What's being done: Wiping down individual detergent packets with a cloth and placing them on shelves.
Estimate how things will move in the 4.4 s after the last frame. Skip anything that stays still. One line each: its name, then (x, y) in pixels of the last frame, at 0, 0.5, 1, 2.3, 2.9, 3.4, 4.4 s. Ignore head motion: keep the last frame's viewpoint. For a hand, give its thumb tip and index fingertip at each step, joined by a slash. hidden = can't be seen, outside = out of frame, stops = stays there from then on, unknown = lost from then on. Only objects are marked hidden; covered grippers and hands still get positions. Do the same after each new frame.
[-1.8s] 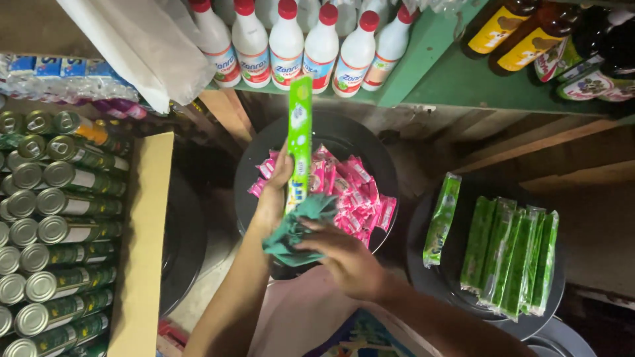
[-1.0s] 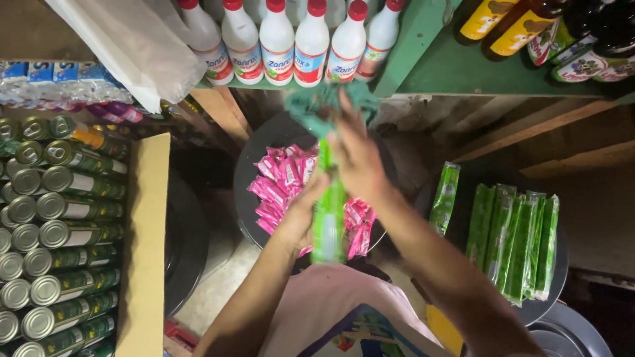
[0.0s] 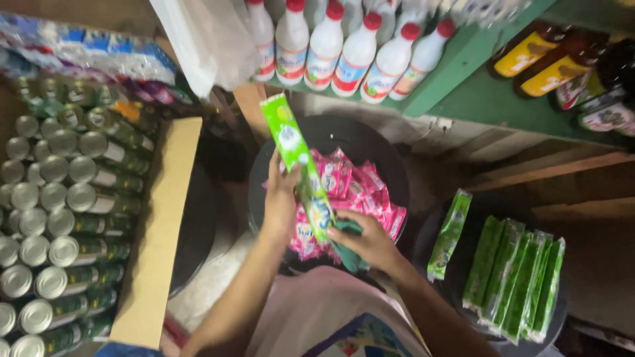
teal cleaning cloth: (348, 245) (358, 207) (354, 54) (405, 249) (470, 325) outside (429, 171)
long green Surf detergent packet: (299, 169) (349, 60) outside outside stops
long green Surf detergent packet: hidden hidden hidden hidden (504, 263) (510, 269) (405, 214)
left hand: (298, 163)/(277, 145) (351, 68)/(331, 3) outside (380, 73)/(368, 90) (459, 261)/(462, 247) (502, 288)/(494, 264) (388, 202)/(402, 207)
right hand: (328, 237)/(332, 218) (347, 189)/(352, 160) outside (439, 238)/(408, 233) (479, 327)/(473, 319) outside/(479, 356) (420, 200)/(426, 176)

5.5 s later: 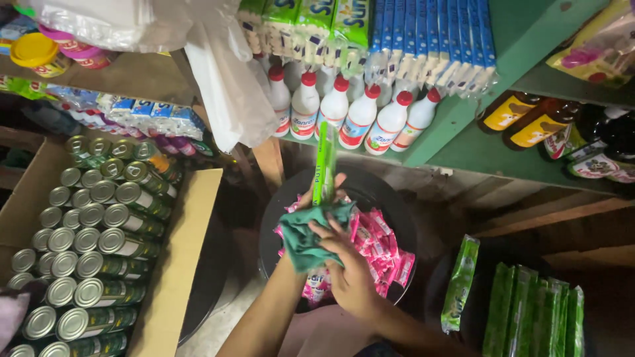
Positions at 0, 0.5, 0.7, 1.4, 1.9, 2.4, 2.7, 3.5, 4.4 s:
teal cleaning cloth: (310, 234) (335, 209) (328, 235) (382, 247) (385, 292) (372, 308) (368, 305) (366, 298) (358, 297)
long green Surf detergent packet: (322, 188) (341, 192) (344, 194) (357, 205) (363, 201) (406, 195) (401, 198) (397, 204) (377, 206)
left hand: (317, 188)/(330, 171) (316, 182)/(349, 178) (314, 179)/(359, 167) (373, 224)/(362, 173) (381, 211)/(359, 161) (353, 166)/(369, 145) (259, 25)/outside (249, 14)/outside (245, 22)/outside
right hand: (324, 254)/(315, 245) (340, 244)/(341, 219) (341, 268)/(335, 251) (395, 223)/(400, 216) (384, 258)/(371, 233) (379, 276)/(373, 255) (373, 279)/(362, 269) (375, 274)/(364, 262) (364, 276)/(357, 257)

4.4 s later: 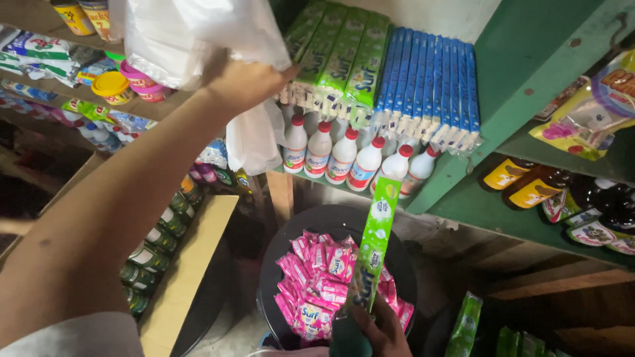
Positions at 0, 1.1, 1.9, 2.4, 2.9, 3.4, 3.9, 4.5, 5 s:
long green Surf detergent packet: (343, 52) (343, 52) (343, 52) (343, 52) (351, 52) (351, 53) (338, 53) (350, 62) (350, 62)
long green Surf detergent packet: (319, 46) (319, 46) (310, 28) (318, 16) hidden hidden hidden hidden hidden
left hand: (277, 81)/(294, 63) (318, 87)/(323, 68) (281, 59)/(294, 40) (321, 26)/(312, 7) (333, 57)/(341, 42) (357, 77)/(340, 74) (343, 45)/(339, 47) (317, 23)/(317, 29) (330, 16)/(313, 9)

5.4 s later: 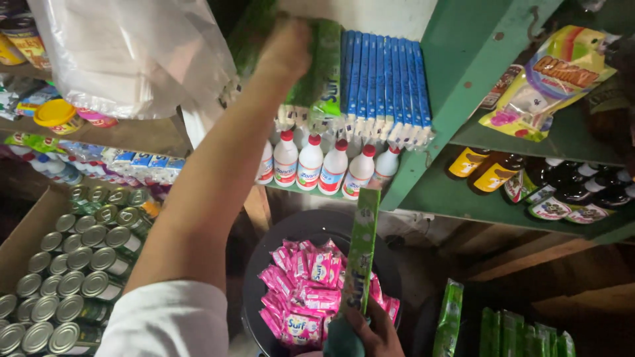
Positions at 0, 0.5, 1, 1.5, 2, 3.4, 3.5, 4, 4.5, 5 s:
teal cleaning cloth: (342, 338) (340, 339) (338, 339) (366, 343) (344, 289) (302, 179) (345, 234) outside outside outside
long green Surf detergent packet: (328, 69) (323, 86) (331, 71) (331, 71) hidden hidden hidden hidden hidden hidden
long green Surf detergent packet: (361, 254) (355, 251) (352, 251) (355, 243) (350, 153) hidden hidden hidden hidden hidden
left hand: (274, 56)/(284, 43) (314, 57)/(313, 40) (279, 25)/(276, 26) (275, 40)/(272, 32) (294, 108)/(297, 70) (258, 140)/(239, 116) (280, 168)/(274, 153) (428, 335)/(439, 331) (470, 354)/(458, 350) (471, 354)/(459, 353)
right hand: (351, 314)/(345, 301) (350, 314)/(343, 293) (350, 313)/(342, 294) (367, 326)/(366, 299) (350, 256)/(347, 235) (314, 146)/(325, 138) (367, 198)/(356, 215) outside outside outside

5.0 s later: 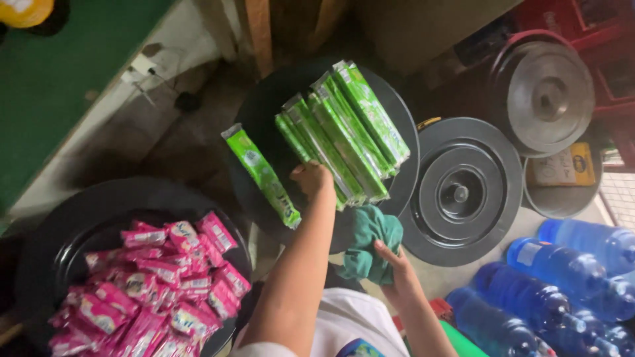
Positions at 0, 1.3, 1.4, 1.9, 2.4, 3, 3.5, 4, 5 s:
teal cleaning cloth: (372, 244) outside outside outside outside outside outside outside hidden
long green Surf detergent packet: (303, 154) outside outside outside outside outside outside outside hidden
left hand: (308, 162)/(302, 168) outside/(88, 326) outside/(58, 350) outside outside outside outside outside unknown
right hand: (378, 244)/(372, 234) (32, 354)/(32, 338) outside outside outside outside outside outside unknown

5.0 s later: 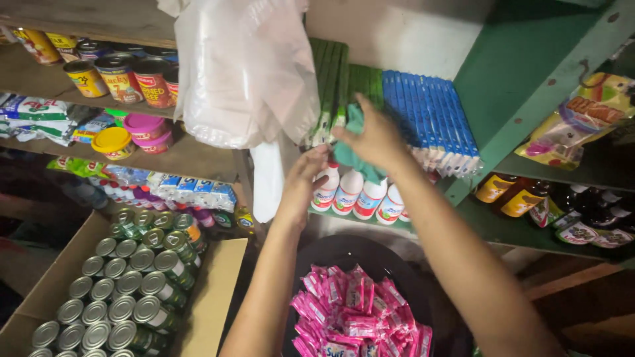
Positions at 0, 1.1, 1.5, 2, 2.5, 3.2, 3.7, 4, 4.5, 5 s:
teal cleaning cloth: (353, 147) (360, 90) (458, 246) outside outside (556, 314) (474, 257) (409, 303) (373, 321) (372, 305)
long green Surf detergent packet: hidden hidden hidden outside outside (523, 346) (447, 317) (401, 271) (384, 262) (379, 264)
left hand: (322, 159)/(324, 148) (350, 152)/(348, 119) (371, 172)/(377, 155) outside outside (502, 331)/(503, 335) (431, 303)/(443, 330) (377, 277)/(396, 283) (375, 263)/(390, 245) (356, 251)/(388, 248)
right hand: (337, 133)/(357, 100) (374, 38)/(358, 62) (462, 216)/(461, 204) outside outside (555, 339)/(571, 311) (469, 279)/(482, 248) (412, 329)/(404, 297) (391, 356)/(374, 328) (383, 341)/(368, 300)

